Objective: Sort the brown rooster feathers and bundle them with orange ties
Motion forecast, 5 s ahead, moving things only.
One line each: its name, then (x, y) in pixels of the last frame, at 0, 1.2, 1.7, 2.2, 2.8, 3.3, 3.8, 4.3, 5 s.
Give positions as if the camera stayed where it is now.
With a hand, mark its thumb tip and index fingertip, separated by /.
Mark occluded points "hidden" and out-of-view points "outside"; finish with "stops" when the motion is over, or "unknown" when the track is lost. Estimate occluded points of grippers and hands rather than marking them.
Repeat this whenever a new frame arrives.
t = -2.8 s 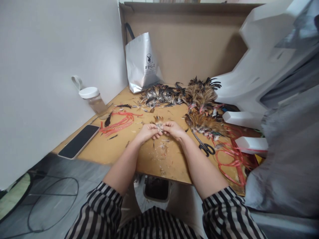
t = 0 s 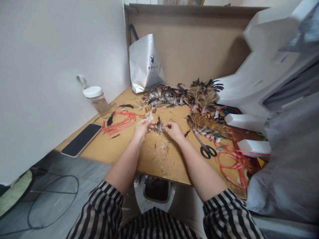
small bunch of brown rooster feathers: (150, 118) (152, 118) (155, 119) (155, 118) (159, 119) stops
left hand: (153, 120)/(152, 122) (154, 122)/(154, 121) (157, 123)/(157, 124) (157, 122)/(157, 123) (160, 126)/(161, 126) (160, 127)/(160, 128) (162, 128)/(162, 128) (162, 129)/(163, 130) (161, 126)/(162, 128)
right hand: (163, 128)/(162, 128) (166, 120)/(167, 122) (161, 126)/(161, 126) (161, 127)/(162, 128) (161, 123)/(162, 124) (160, 124)/(161, 124) (161, 125)/(163, 125) (162, 126)/(163, 127) (166, 120)/(166, 123)

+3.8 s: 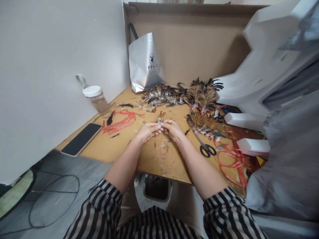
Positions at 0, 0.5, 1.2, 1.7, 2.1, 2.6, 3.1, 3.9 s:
small bunch of brown rooster feathers: (160, 120) (160, 120) (158, 120) (150, 115) (151, 115) (154, 115) (158, 118) (160, 118)
left hand: (161, 127)/(162, 127) (162, 128)/(163, 129) (160, 126)/(161, 127) (154, 121)/(155, 121) (155, 121)/(155, 121) (158, 123)/(159, 123) (160, 125)/(162, 126) (162, 126)/(163, 128)
right hand: (161, 124)/(163, 124) (161, 125)/(163, 126) (166, 120)/(166, 122) (159, 129)/(161, 128) (164, 130)/(163, 132) (166, 122)/(166, 122) (162, 122)/(162, 123) (162, 121)/(163, 123)

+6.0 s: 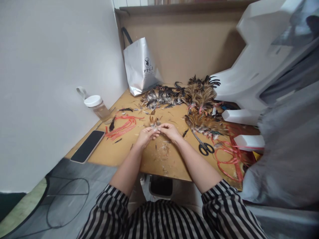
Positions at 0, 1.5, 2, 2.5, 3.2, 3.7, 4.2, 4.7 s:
small bunch of brown rooster feathers: (154, 123) (149, 120) (153, 122) (153, 122) (155, 124) (156, 124) (149, 121) (147, 121)
right hand: (158, 129)/(158, 129) (166, 135)/(166, 137) (161, 127)/(161, 128) (160, 128)/(159, 127) (159, 129)/(161, 130) (158, 129)/(160, 130) (161, 127)/(161, 128) (162, 132)/(162, 134)

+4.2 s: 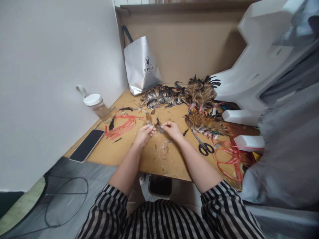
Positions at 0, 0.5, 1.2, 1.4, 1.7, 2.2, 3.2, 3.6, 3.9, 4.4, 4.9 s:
small bunch of brown rooster feathers: (149, 120) (147, 120) (150, 122) (152, 122) (154, 123) (155, 123) (150, 120) (148, 120) (148, 120) (152, 121) (146, 120)
right hand: (161, 127)/(161, 128) (162, 132)/(162, 133) (160, 129)/(161, 129) (159, 129)/(160, 130) (158, 130)/(159, 130) (160, 127)/(162, 129) (160, 131)/(163, 134) (162, 136)/(163, 138) (162, 130)/(162, 132) (162, 126)/(160, 127) (158, 129)/(157, 127)

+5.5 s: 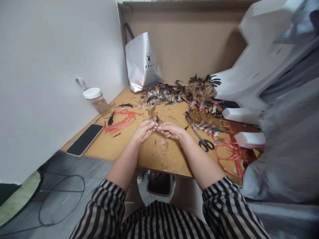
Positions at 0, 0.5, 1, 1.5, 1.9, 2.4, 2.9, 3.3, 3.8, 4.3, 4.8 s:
right hand: (159, 129)/(159, 130) (158, 121)/(160, 123) (157, 122)/(158, 123) (157, 122)/(159, 123) (157, 122)/(159, 123) (163, 131)/(164, 132) (159, 123)/(161, 124) (158, 123)/(160, 124) (160, 123)/(160, 124) (165, 127)/(162, 127) (162, 124)/(163, 125)

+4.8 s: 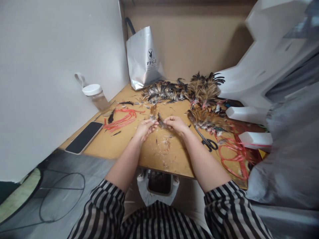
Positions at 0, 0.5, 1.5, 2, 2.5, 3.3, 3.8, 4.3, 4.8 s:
right hand: (164, 122)/(164, 123) (163, 120)/(163, 121) (162, 122)/(162, 123) (159, 121)/(160, 121) (160, 119)/(161, 122) (160, 121)/(161, 122) (167, 116)/(169, 118) (162, 119)/(162, 123) (162, 118)/(165, 121)

